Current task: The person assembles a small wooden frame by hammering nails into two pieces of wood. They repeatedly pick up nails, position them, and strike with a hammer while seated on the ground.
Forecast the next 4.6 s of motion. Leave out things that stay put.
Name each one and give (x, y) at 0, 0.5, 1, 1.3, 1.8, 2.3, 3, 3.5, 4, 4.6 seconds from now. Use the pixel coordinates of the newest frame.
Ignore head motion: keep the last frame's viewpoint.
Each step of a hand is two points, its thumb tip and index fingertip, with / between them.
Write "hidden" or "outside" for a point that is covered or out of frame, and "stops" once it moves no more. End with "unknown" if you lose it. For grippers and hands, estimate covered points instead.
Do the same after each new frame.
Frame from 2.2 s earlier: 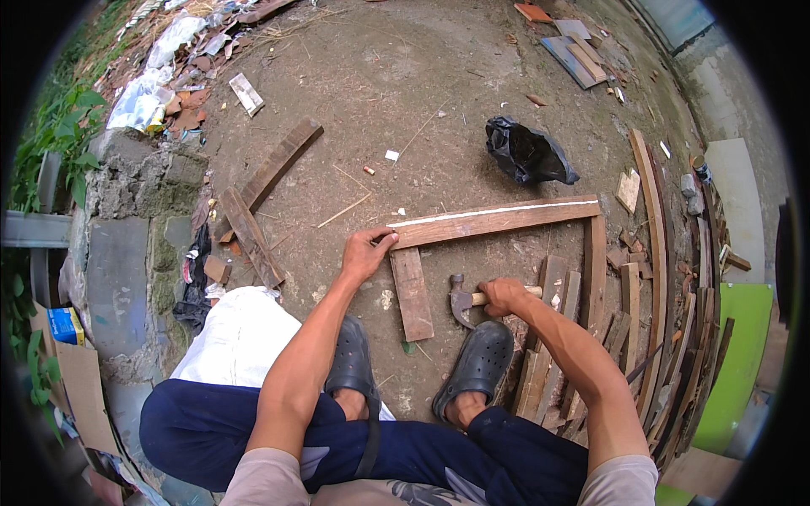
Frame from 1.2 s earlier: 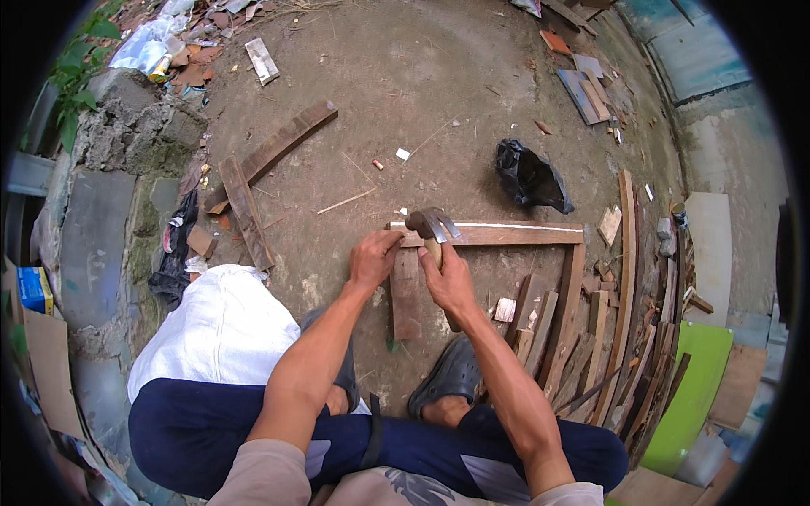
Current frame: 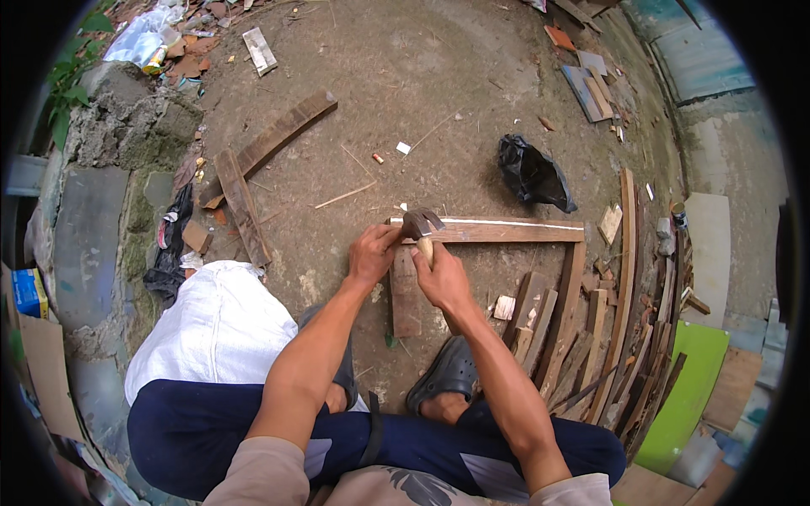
claw hammer with wooden handle: (425, 243) (434, 246) (441, 237) (438, 245) (432, 248) (434, 243) (428, 243) (441, 249) (446, 251) (435, 254)
left hand: (400, 237)/(401, 230) (399, 238)/(400, 230) (406, 262)/(380, 232) (422, 299)/(384, 259) (421, 301)/(382, 259) (408, 303)/(379, 260) (417, 275)/(374, 236) (423, 302)/(383, 263) stops
right hand: (419, 248)/(430, 244) (421, 252)/(431, 249) (428, 241)/(434, 243) (427, 251)/(437, 250) (423, 255)/(429, 260) (426, 243)/(420, 264) (418, 253)/(429, 248) (429, 257)/(435, 252) (426, 261)/(427, 247) (429, 268)/(434, 263)

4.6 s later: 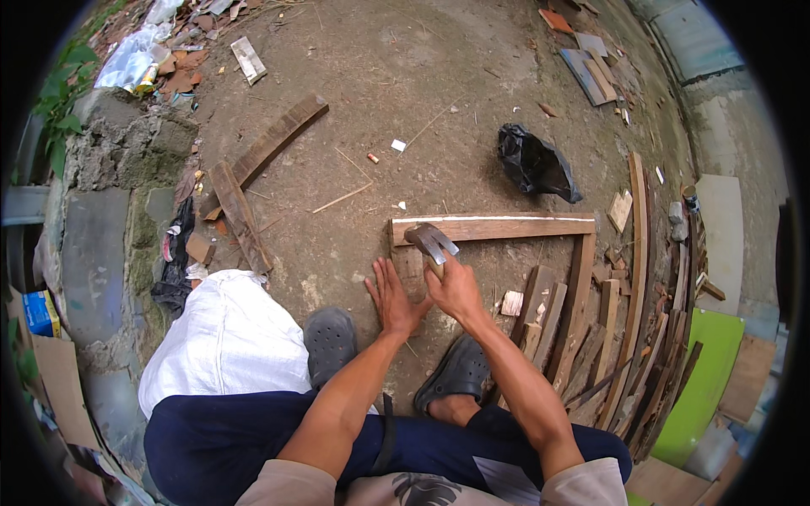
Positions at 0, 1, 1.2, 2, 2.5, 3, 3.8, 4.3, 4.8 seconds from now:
claw hammer with wooden handle: (434, 253) (468, 240) (441, 253) (436, 249) (465, 252) (442, 256) (449, 234) (453, 238) (464, 261)
right hand: (429, 269)/(435, 263) (446, 239)/(446, 257) (426, 259)/(427, 273) (427, 259)/(432, 256) (442, 257)/(442, 251) (437, 266)/(442, 259) (441, 249)/(445, 245) (443, 249)/(447, 237) (442, 251)/(445, 248)

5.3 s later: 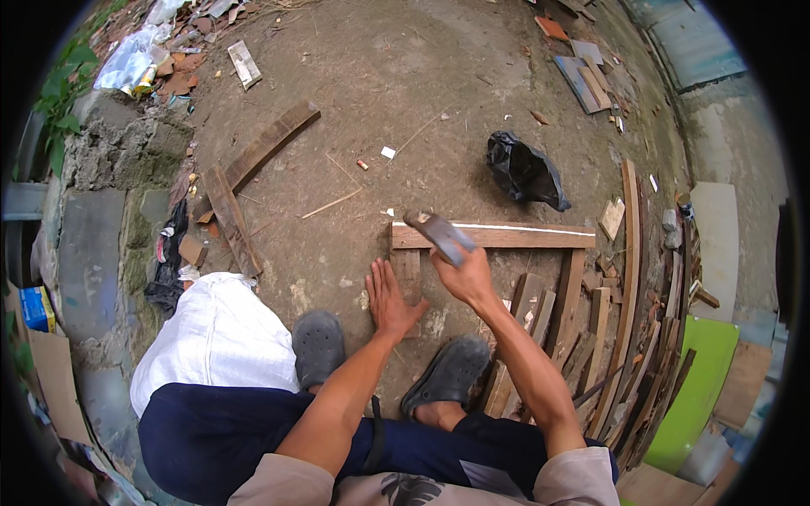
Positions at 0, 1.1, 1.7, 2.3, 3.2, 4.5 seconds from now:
claw hammer with wooden handle: (444, 244) (456, 273) (453, 285) (426, 270) (447, 266) (463, 259)
left hand: (423, 300)/(383, 261) (406, 206)/(399, 206) (402, 226)/(401, 219) (404, 225)/(400, 221) (406, 223)/(402, 220) (402, 220)/(403, 212)
right hand: (434, 250)/(436, 249) (437, 269)/(439, 286) (434, 276)/(431, 290) (406, 270)/(410, 282) (415, 260)/(418, 271) (434, 257)/(425, 273)

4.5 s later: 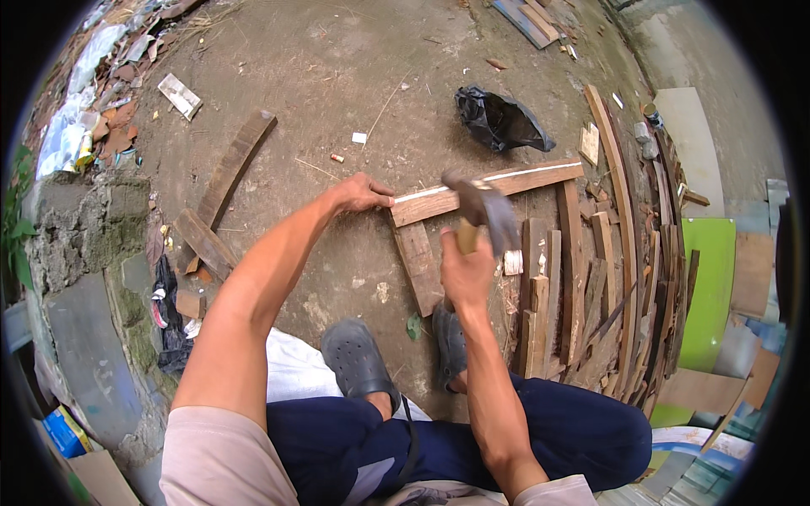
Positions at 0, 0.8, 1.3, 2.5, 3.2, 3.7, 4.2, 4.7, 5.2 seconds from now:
claw hammer with wooden handle: (472, 225) (481, 234) (467, 295) (447, 302) (445, 288) (471, 290) (437, 285) (476, 280) (472, 280)
L-shaped wooden frame with white stripe: (487, 187) (489, 198) (489, 210) (493, 209) (497, 211) (490, 208) (500, 207) (501, 210) (496, 206)
left hand: (393, 203)/(391, 194) (400, 227)/(405, 216) (406, 247)/(405, 241) (408, 246)/(406, 242) (405, 246)/(406, 241) (402, 247)/(402, 240) (406, 245)/(403, 242) (409, 242)/(399, 241) (433, 242)/(419, 233)
right hand: (443, 232)/(439, 250) (457, 241)/(463, 258) (436, 288)/(440, 293) (433, 300)/(436, 301) (438, 295)/(438, 304) (436, 294)/(434, 297) (428, 298)/(431, 292) (453, 286)/(454, 297) (452, 278)/(454, 293)

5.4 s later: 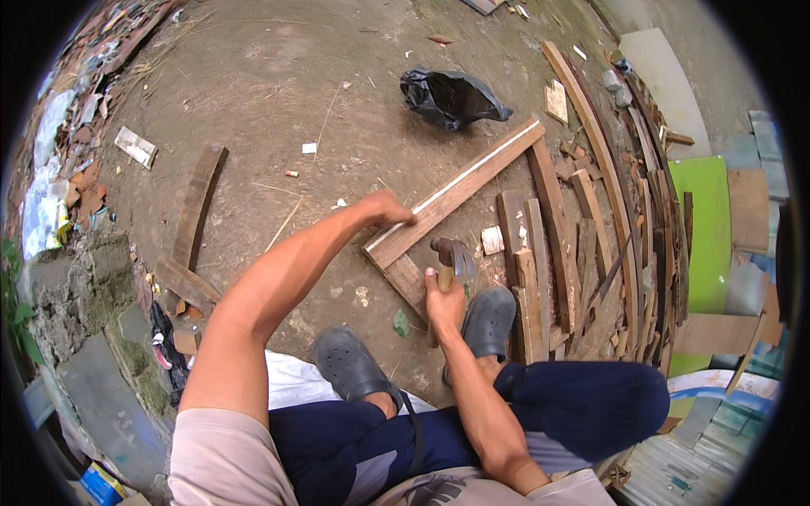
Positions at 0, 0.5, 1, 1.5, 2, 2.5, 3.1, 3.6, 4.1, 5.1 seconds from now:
claw hammer with wooden handle: (448, 271) (438, 280) (441, 269) (471, 247) stops
L-shaped wooden frame with white stripe: (458, 190) (464, 186) (473, 181) (467, 182) (461, 185) (446, 194) (445, 207) (449, 201) stops
left hand: (422, 223)/(398, 220) (442, 232)/(409, 209) (442, 222)/(405, 203) (409, 247)/(378, 210) (370, 234)/(359, 196) (380, 246)/(321, 244) (371, 267)/(325, 251) (371, 262)/(325, 250) (365, 262)/(320, 250) (374, 251)/(324, 242)
right hand: (433, 270)/(439, 283) (416, 284)/(428, 291) (420, 272)/(427, 283) (463, 265)/(479, 257) (458, 262)/(474, 253) (434, 214)/(444, 177) (428, 233)/(436, 192) (430, 201)/(437, 180) (449, 115)/(445, 110) (427, 123)/(425, 118)

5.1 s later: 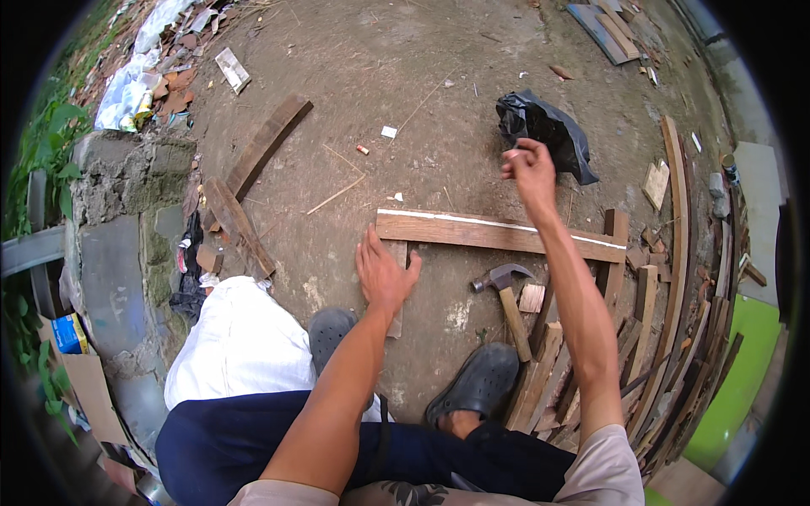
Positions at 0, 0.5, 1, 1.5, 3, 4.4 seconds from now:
claw hammer with wooden handle: (509, 299) (509, 299) (509, 299) (513, 293) (505, 285) (406, 211)
small metal nail: (513, 152) (407, 206) (399, 191) (378, 192) (393, 200) (397, 207)
left hand: (411, 255)/(367, 226) (396, 207)/(390, 200) (400, 188)/(398, 186) (381, 199)/(376, 189) (396, 203)/(393, 195) (395, 213)/(395, 204)
right hand: (511, 150)/(513, 144) (416, 199)/(415, 196) (371, 253)/(371, 213) (498, 283)/(516, 280) (499, 293)/(510, 288) (410, 227)/(425, 201)

